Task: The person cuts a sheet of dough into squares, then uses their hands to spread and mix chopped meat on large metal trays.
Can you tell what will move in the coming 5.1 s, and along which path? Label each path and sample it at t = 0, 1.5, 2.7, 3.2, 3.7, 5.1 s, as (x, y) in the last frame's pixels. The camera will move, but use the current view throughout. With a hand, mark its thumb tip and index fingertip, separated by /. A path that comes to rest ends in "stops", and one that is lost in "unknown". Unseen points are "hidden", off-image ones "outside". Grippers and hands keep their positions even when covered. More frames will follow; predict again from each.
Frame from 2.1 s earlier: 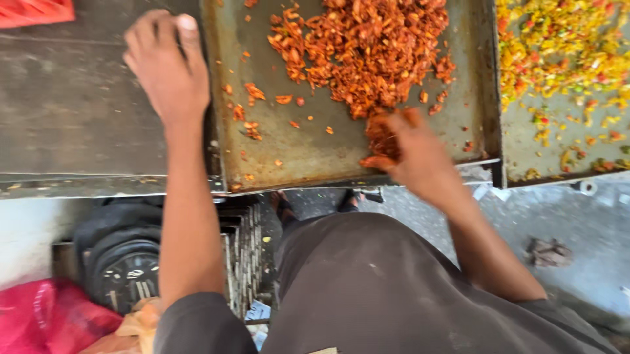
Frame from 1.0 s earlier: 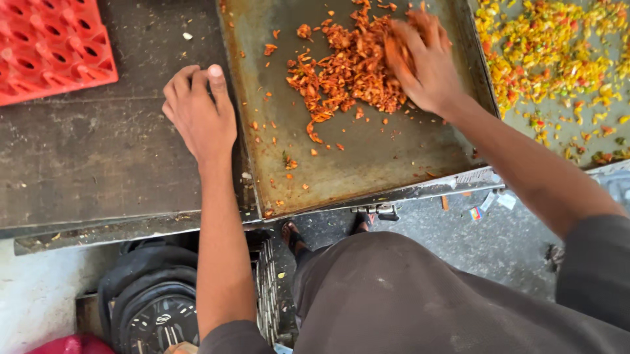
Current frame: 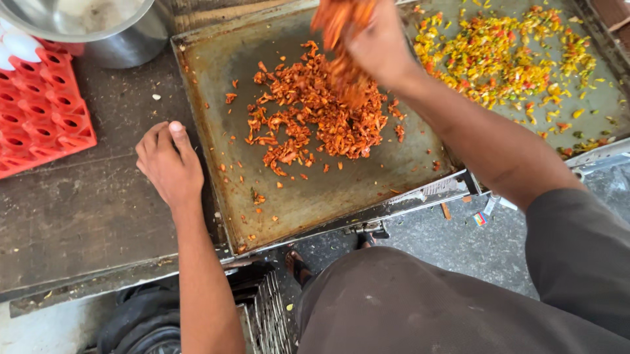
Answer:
red chopped meat: (325, 106) (331, 105) (303, 123) (326, 115) (318, 120) (301, 117)
right hand: (334, 35)/(330, 38) (316, 41)/(334, 10) (329, 152)/(299, 128) (342, 48)/(333, 47) (330, 75)/(322, 70) (326, 153)/(297, 131)

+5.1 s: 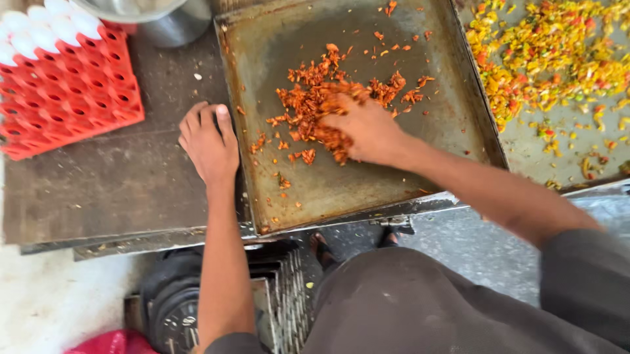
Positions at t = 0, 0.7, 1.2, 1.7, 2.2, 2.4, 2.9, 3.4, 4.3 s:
red chopped meat: (330, 106) (352, 101) (353, 101) (354, 98) (345, 99) (358, 101) stops
left hand: (222, 109)/(217, 108) (220, 109)/(213, 110) (222, 106)/(216, 107) (215, 107)/(213, 109) (215, 105)/(215, 110) (216, 106)/(214, 109) (218, 106)/(212, 106) (221, 109)/(211, 106) (209, 74)/(206, 77)
right hand: (351, 146)/(324, 121) (377, 61)/(375, 46) (393, 38)/(384, 31) (266, 111)/(269, 87) (358, 121)/(342, 112) (402, 53)/(398, 55) (440, 41)/(435, 49) (448, 72)/(452, 41) (441, 152)/(447, 145)

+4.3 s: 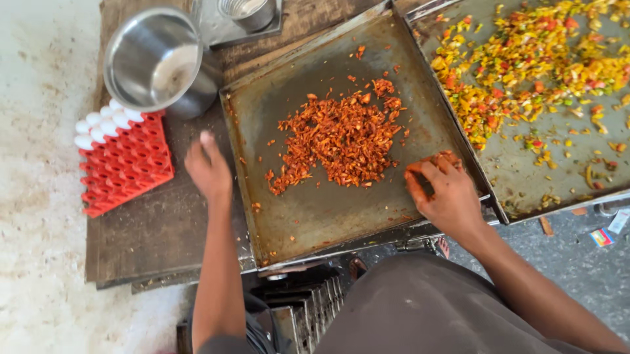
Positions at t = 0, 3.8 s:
red chopped meat: (340, 138) (348, 177)
metal tray of meat: (349, 141) (336, 167)
left hand: (207, 135)/(208, 137) (297, 71)/(290, 82)
right hand: (408, 176)/(413, 169) (402, 187)/(385, 173)

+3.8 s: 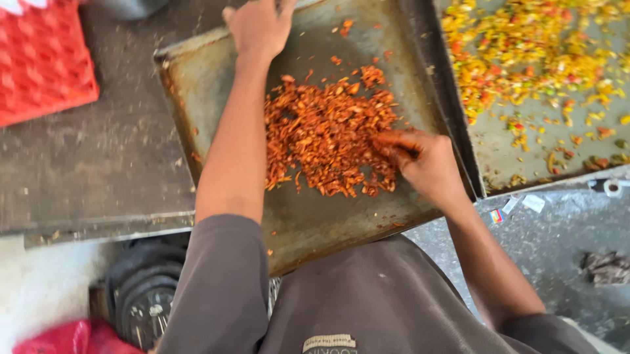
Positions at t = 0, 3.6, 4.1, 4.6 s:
red chopped meat: (330, 136) (321, 158) (316, 157) (322, 159)
metal tray of meat: (317, 123) hidden hidden (316, 153)
right hand: (395, 153)/(381, 135) (376, 164)/(383, 122) (338, 164)/(337, 130) (398, 137)/(386, 130)

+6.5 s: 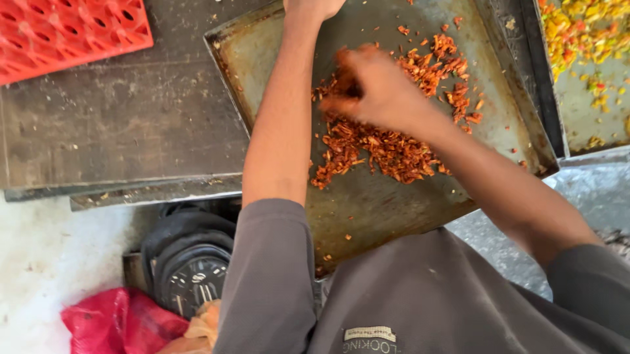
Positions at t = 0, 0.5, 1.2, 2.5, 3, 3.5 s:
red chopped meat: (389, 118) (414, 110) (416, 83) (412, 98) (418, 89) (407, 92)
right hand: (330, 108)/(345, 75) (407, 99)/(403, 75) (374, 101)/(373, 48) (405, 134)/(400, 96) (371, 149)/(369, 137) (432, 115)/(446, 75)

